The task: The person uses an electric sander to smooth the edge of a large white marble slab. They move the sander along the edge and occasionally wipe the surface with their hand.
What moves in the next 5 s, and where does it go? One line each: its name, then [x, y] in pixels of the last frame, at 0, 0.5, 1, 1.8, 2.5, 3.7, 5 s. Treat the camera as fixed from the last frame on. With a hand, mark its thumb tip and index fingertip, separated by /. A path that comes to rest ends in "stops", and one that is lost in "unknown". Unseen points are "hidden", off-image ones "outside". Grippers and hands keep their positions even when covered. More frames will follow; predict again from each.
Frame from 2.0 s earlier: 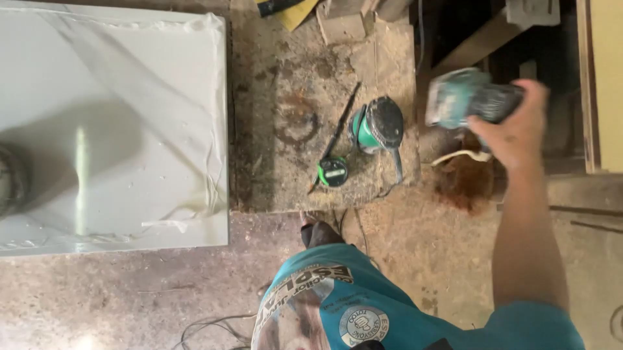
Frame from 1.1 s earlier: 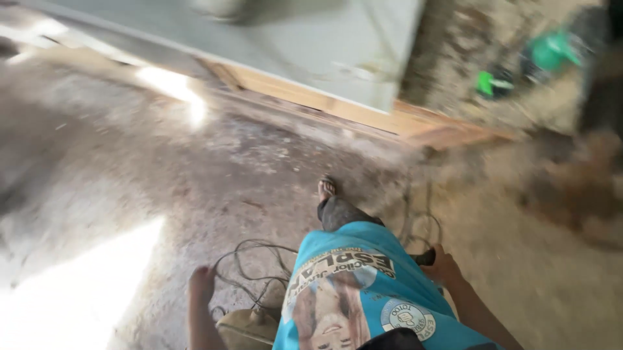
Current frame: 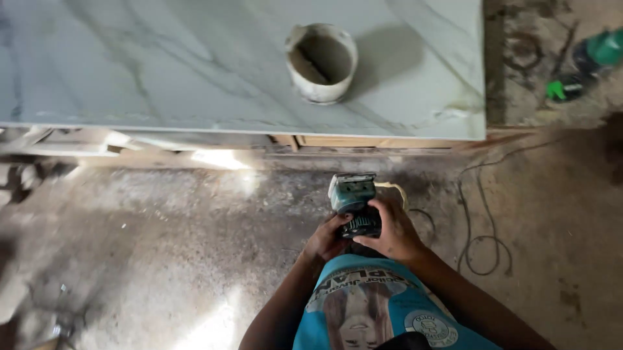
teal and black electric palm sander: [355, 203] [440, 172] [420, 165] [290, 160] [357, 162] [449, 164] [298, 163]
left hand: [353, 213]/[358, 209] [450, 165]/[445, 171] [437, 144]/[423, 165] [286, 138]/[296, 162] [365, 142]/[364, 167] [467, 142]/[453, 171] [298, 138]/[306, 163]
right hand: [358, 237]/[370, 199] [436, 203]/[440, 166] [414, 196]/[415, 160] [292, 194]/[283, 159] [355, 192]/[351, 159] [443, 199]/[440, 165] [300, 198]/[291, 164]

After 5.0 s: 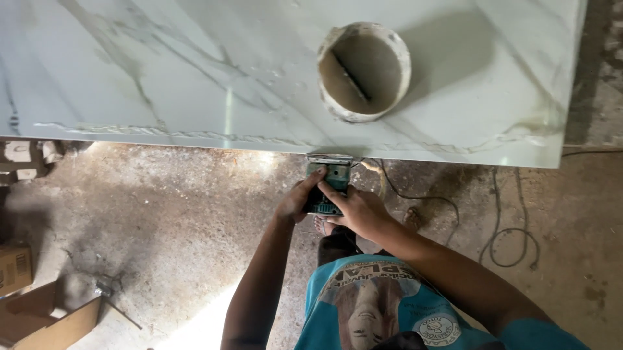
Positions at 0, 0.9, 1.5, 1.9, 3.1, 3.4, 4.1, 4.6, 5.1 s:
teal and black electric palm sander: [328, 185] [533, 198] [489, 194] [391, 188] [452, 192] [517, 197] [433, 190] [315, 182] [295, 181]
left hand: [331, 164]/[337, 185] [566, 181]/[543, 199] [514, 180]/[496, 202] [398, 173]/[398, 195] [472, 178]/[464, 198] [548, 180]/[532, 198] [444, 178]/[445, 202] [309, 168]/[316, 186] [293, 167]/[302, 184]
right hand: [328, 220]/[320, 184] [518, 233]/[519, 195] [478, 228]/[476, 192] [386, 221]/[380, 185] [443, 222]/[441, 188] [506, 228]/[504, 193] [428, 223]/[425, 187] [317, 216]/[309, 182] [299, 213]/[291, 182]

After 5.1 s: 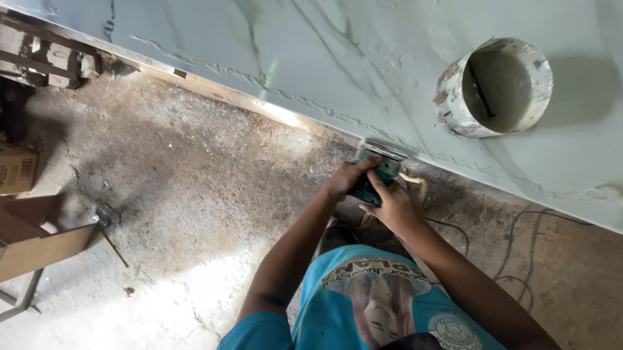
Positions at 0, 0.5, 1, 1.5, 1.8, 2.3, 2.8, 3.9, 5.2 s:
teal and black electric palm sander: [374, 173] [437, 198] [326, 155] [215, 115] [206, 112] [323, 152] [403, 186] [184, 102] [356, 168]
left hand: [388, 159]/[381, 177] [457, 186]/[444, 208] [324, 135]/[326, 161] [206, 89]/[217, 119] [196, 87]/[205, 117] [330, 131]/[331, 163] [421, 165]/[412, 191] [171, 78]/[184, 108] [367, 149]/[363, 175]
right hand: [361, 204]/[366, 172] [418, 225]/[435, 189] [313, 187]/[318, 151] [216, 154]/[213, 117] [209, 149]/[205, 114] [314, 185]/[317, 150] [394, 216]/[401, 184] [187, 137]/[185, 109] [351, 202]/[353, 170]

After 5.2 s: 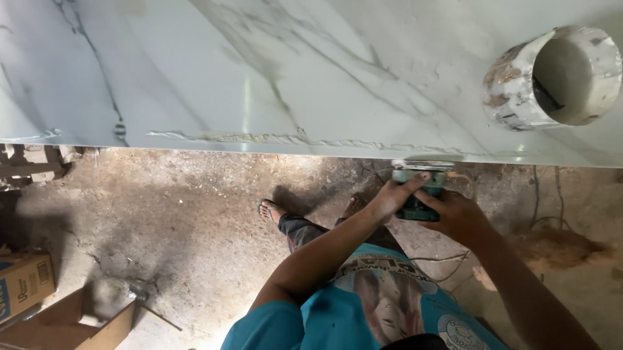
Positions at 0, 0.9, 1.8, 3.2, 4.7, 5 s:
teal and black electric palm sander: [420, 191] [274, 184] [161, 180] [80, 174] [160, 177] [83, 173]
left hand: [438, 174]/[435, 198] [273, 166]/[283, 185] [146, 160]/[164, 177] [38, 158]/[74, 176] [103, 162]/[143, 169] [58, 160]/[88, 178]
right hand: [418, 221]/[412, 190] [264, 221]/[260, 184] [169, 214]/[167, 175] [104, 210]/[89, 179] [198, 210]/[184, 181] [96, 209]/[84, 174]

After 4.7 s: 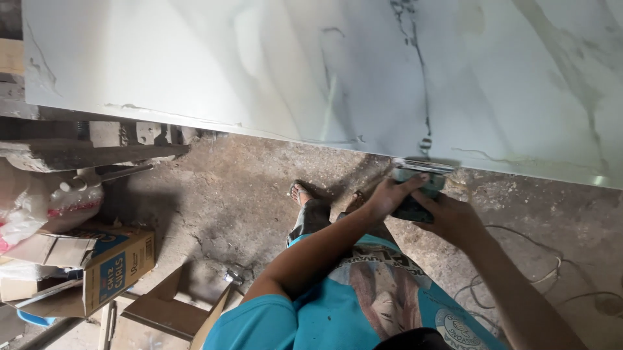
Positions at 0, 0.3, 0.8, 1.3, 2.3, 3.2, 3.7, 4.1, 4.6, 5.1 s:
teal and black electric palm sander: [418, 191] [343, 178] [199, 154] [99, 141] [144, 149] [349, 182] [318, 178] [224, 160] [118, 144] [69, 137]
left hand: [439, 180]/[426, 184] [350, 166]/[346, 183] [154, 134]/[188, 155] [39, 117]/[88, 145] [116, 127]/[144, 151] [354, 168]/[355, 182] [317, 162]/[317, 172] [198, 145]/[216, 161] [78, 123]/[122, 145] [41, 121]/[70, 143]
right hand: [416, 222]/[412, 193] [337, 212]/[333, 177] [216, 196]/[215, 164] [127, 182]/[125, 150] [165, 184]/[150, 155] [347, 217]/[341, 179] [323, 209]/[317, 180] [223, 194]/[229, 166] [133, 179]/[126, 151] [85, 174]/[69, 143]

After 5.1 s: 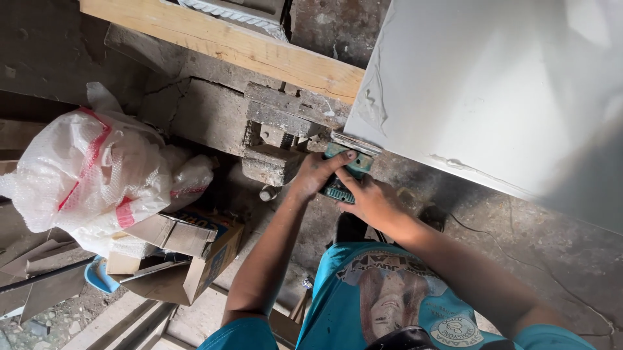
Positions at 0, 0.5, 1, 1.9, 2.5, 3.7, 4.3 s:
teal and black electric palm sander: [347, 168] [394, 187] [529, 234] [603, 261] [443, 202] [401, 186] [569, 248]
left hand: [360, 159]/[344, 174] [423, 180]/[397, 194] [564, 230]/[518, 236] outside/[616, 275] [472, 199]/[437, 207] [421, 179]/[402, 196] [612, 247]/[578, 260]
right hand: [334, 203]/[336, 172] [378, 218]/[385, 192] [504, 262]/[517, 238] [570, 291]/[580, 256] [423, 238]/[434, 214] [385, 218]/[387, 179] [541, 279]/[547, 240]

